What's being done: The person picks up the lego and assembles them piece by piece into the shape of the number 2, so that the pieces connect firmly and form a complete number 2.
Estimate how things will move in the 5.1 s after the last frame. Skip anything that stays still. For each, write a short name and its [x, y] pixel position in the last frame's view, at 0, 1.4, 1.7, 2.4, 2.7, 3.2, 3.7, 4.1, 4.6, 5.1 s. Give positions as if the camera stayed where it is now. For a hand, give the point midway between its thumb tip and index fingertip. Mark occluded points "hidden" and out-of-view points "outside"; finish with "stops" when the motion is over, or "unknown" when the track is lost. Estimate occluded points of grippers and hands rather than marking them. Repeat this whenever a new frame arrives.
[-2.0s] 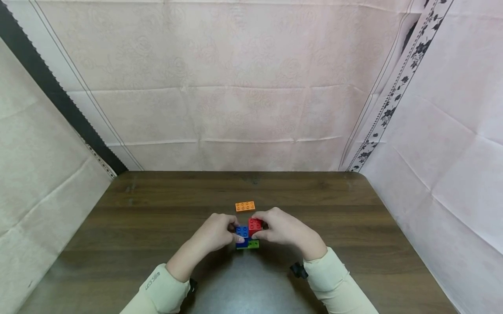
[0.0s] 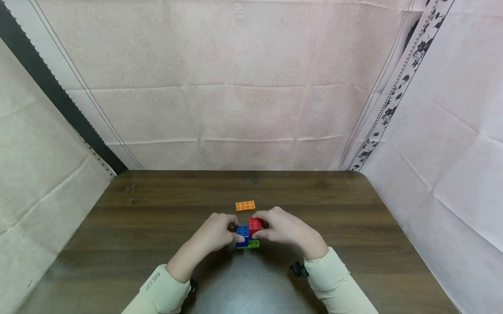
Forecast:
right hand: [249, 231] [250, 227] [251, 220] [247, 204] [245, 207] [245, 207] [244, 209] [247, 208] [252, 207] [255, 207]

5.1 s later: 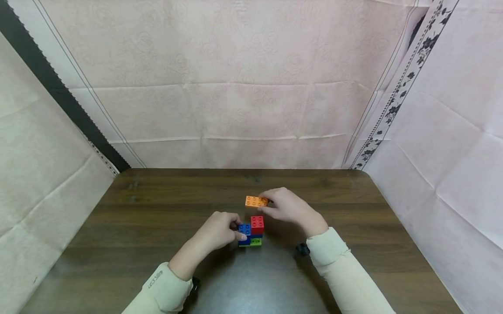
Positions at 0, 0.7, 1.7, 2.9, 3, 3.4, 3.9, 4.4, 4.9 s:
orange flat lego plate: [256, 201] [256, 205] [251, 218] stops
right hand: [257, 205] [257, 208] [253, 223] stops

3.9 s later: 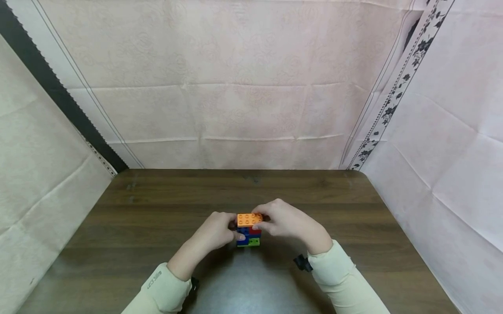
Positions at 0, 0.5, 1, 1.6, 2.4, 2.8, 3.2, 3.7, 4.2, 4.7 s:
right hand: [250, 224] [250, 223] [249, 225] [249, 225] [249, 224] [249, 223] [249, 223] [258, 224] [258, 222] [259, 215]

